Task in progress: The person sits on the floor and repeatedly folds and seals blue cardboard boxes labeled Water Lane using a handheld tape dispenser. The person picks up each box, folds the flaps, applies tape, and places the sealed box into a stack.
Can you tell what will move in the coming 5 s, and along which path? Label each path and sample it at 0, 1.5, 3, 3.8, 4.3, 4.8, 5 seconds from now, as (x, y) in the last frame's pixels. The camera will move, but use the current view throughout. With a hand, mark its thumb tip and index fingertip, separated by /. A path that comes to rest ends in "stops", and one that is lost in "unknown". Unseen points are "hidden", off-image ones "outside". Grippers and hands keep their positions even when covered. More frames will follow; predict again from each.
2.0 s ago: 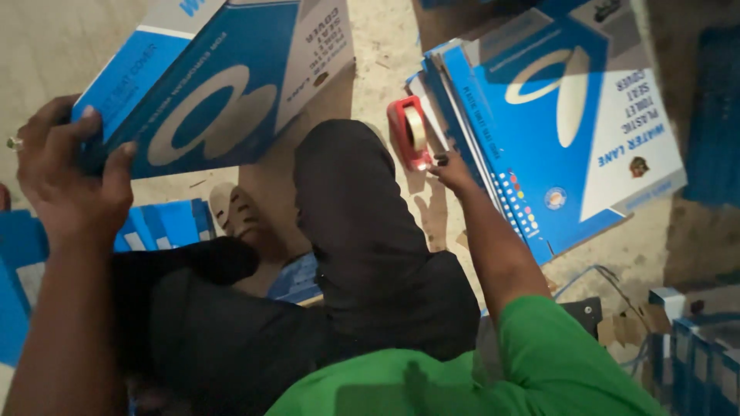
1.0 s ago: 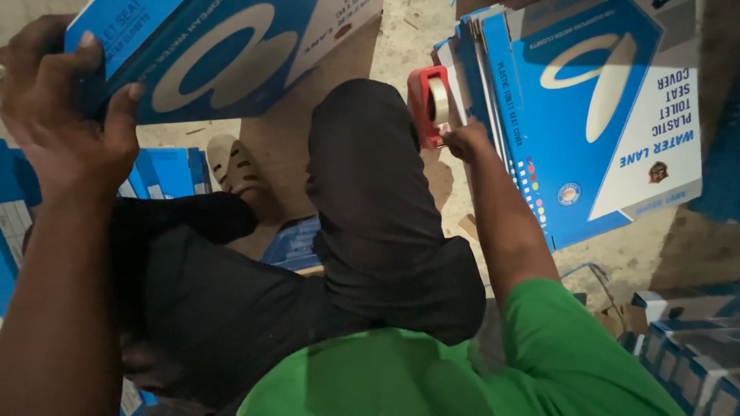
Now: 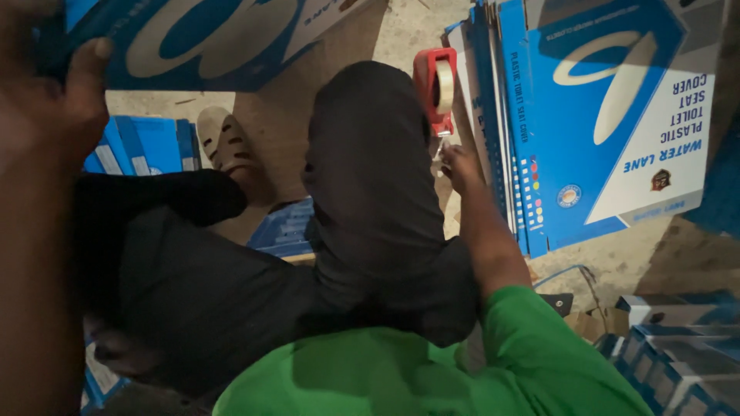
blue Water Lane cardboard box: (208, 37) outside outside outside stops
blue Water Lane cardboard box: (607, 116) (607, 116) (607, 116) (607, 116) (607, 116) (621, 184) outside
left hand: (105, 75)/(70, 33) (133, 36)/(88, 3) outside outside (105, 189)/(95, 187) (104, 175)/(96, 175) (115, 137)/(97, 129)
right hand: (448, 155)/(444, 157) outside/(228, 7) (360, 73)/(367, 57) (539, 82)/(568, 66) (494, 209)/(537, 199) (584, 273)/(594, 256) outside

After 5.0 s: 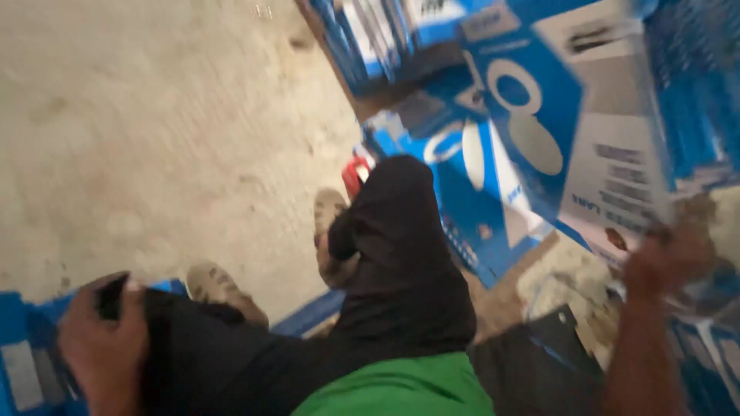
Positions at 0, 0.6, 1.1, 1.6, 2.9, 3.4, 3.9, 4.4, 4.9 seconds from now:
blue Water Lane cardboard box: (578, 127) (280, 92) (232, 168) (224, 174) (225, 166) (240, 164) (239, 145) (251, 163) (229, 170)
left hand: (137, 287)/(122, 288) (128, 179)/(49, 159) (82, 195)/(75, 210) (70, 191)/(59, 218) (106, 195)/(58, 205) (138, 209)/(57, 196) (142, 216)/(94, 185) (139, 217)/(85, 194) (108, 211)/(22, 200)
right hand: (634, 233)/(639, 224) (391, 94)/(409, 47) (255, 139)/(247, 73) (244, 191)/(203, 151) (176, 196)/(150, 160) (154, 195)/(139, 176) (128, 210)/(118, 193) (339, 121)/(326, 65) (312, 106)/(333, 66)

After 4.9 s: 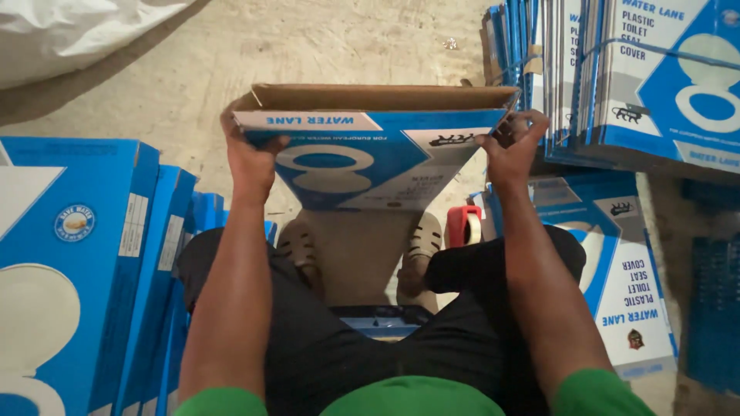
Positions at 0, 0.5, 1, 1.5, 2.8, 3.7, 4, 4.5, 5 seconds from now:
blue Water Lane cardboard box: (372, 150) (373, 146) (376, 149) (362, 155) (386, 164) (360, 160) (375, 162) (384, 156) (389, 152)
left hand: (288, 138)/(245, 101) (277, 121)/(262, 102) (282, 116)/(253, 111) (294, 124)/(265, 103) (379, 174)/(393, 118) (408, 149)/(432, 116) (415, 148)/(436, 125) (408, 144)/(426, 116) (410, 145)/(426, 125)
right hand: (478, 134)/(518, 111) (482, 135)/(492, 118) (467, 118)/(501, 104) (412, 120)/(438, 78) (519, 131)/(508, 106) (455, 144)/(457, 117) (473, 149)/(482, 116) (463, 274)/(467, 274) (453, 253)/(456, 248)

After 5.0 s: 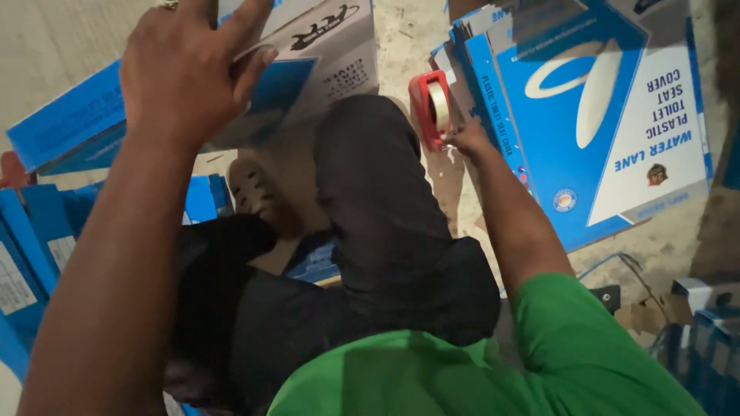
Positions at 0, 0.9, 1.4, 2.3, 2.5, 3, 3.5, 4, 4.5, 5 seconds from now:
blue Water Lane cardboard box: (225, 81) (231, 90) (240, 90) (229, 87) (205, 97) (205, 114) (208, 109) (213, 110) (198, 116) (209, 110)
left hand: (260, 51)/(262, 5) (256, 47)/(234, 43) (246, 54)/(211, 78) (223, 48)/(194, 60) (247, 45)/outside (266, 77)/(275, 17) (263, 71)/(269, 12) (270, 80)/(275, 20) (263, 76)/(277, 21) (270, 84)/(279, 29)
right hand: (440, 138)/(444, 129) (446, 129)/(451, 132) (447, 152)/(448, 152) (443, 165)/(444, 167) (484, 142)/(481, 152) (348, 20)/(355, 45) (325, 14)/(335, 33) (330, 33)/(343, 30) (373, 49)/(398, 13) (350, 46)/outside

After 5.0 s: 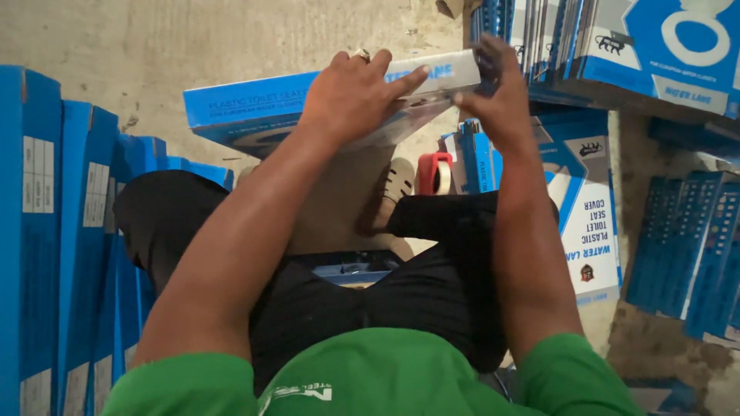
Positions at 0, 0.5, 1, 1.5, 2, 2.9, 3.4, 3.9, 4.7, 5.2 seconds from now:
blue Water Lane cardboard box: (335, 106) (327, 110) (382, 75) (352, 73) (346, 88) (339, 99) (303, 99) (309, 98) (357, 48) (360, 46)
left hand: (400, 103)/(424, 73) (402, 105)/(420, 69) (306, 95)/(305, 43) (252, 87)/(275, 55) (249, 107)/(276, 72) (264, 103)/(288, 71) (242, 95)/(241, 68) (231, 95)/(237, 66) (285, 97)/(279, 70) (289, 95)/(278, 75)
right hand: (451, 100)/(479, 36) (434, 110)/(444, 47) (500, 50)/outside (473, 211)/(474, 211) (443, 206)/(447, 204) (444, 204)/(449, 203) (445, 212)/(446, 213) (444, 213)/(442, 216) (322, 68)/(327, 82) (324, 73)/(331, 86)

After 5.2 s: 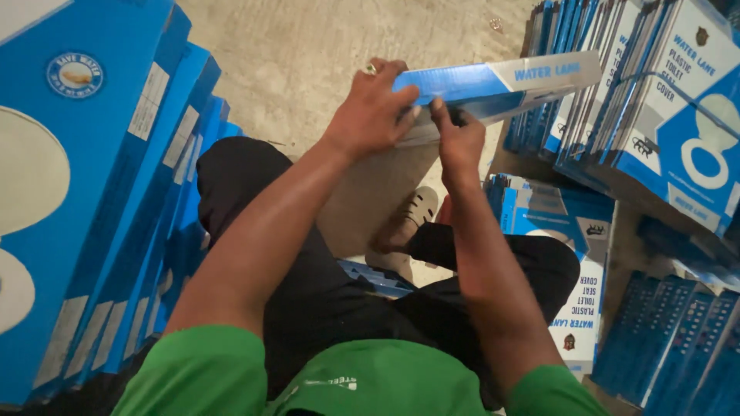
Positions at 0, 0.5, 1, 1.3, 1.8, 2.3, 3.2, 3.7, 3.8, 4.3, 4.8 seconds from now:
blue Water Lane cardboard box: (486, 95) (477, 100) (473, 104) (467, 113) (397, 27) outside (268, 139) stops
blue Water Lane cardboard box: (567, 266) (567, 266) (567, 266) (567, 266) (567, 266) (567, 266) (567, 266) (611, 341) (639, 350) outside (506, 158)
left hand: (415, 115)/(415, 96) (420, 122)/(406, 96) (417, 122)/(409, 88) (407, 119)/(401, 61) (265, 76)/(195, 45) outside (285, 198)/(277, 187) (321, 188)/(316, 182) (330, 185)/(324, 179) (524, 146)/(524, 80) (429, 98)/(399, 56)
right hand: (439, 106)/(435, 117) (456, 116)/(482, 110) (516, 53)/(509, 51) (473, 232)/(477, 226) (485, 214)/(483, 207) (441, 206)/(444, 195) (527, 302)/(565, 307) (529, 360)/(538, 355) (565, 402)/(572, 389) outside (595, 171)/(617, 159)

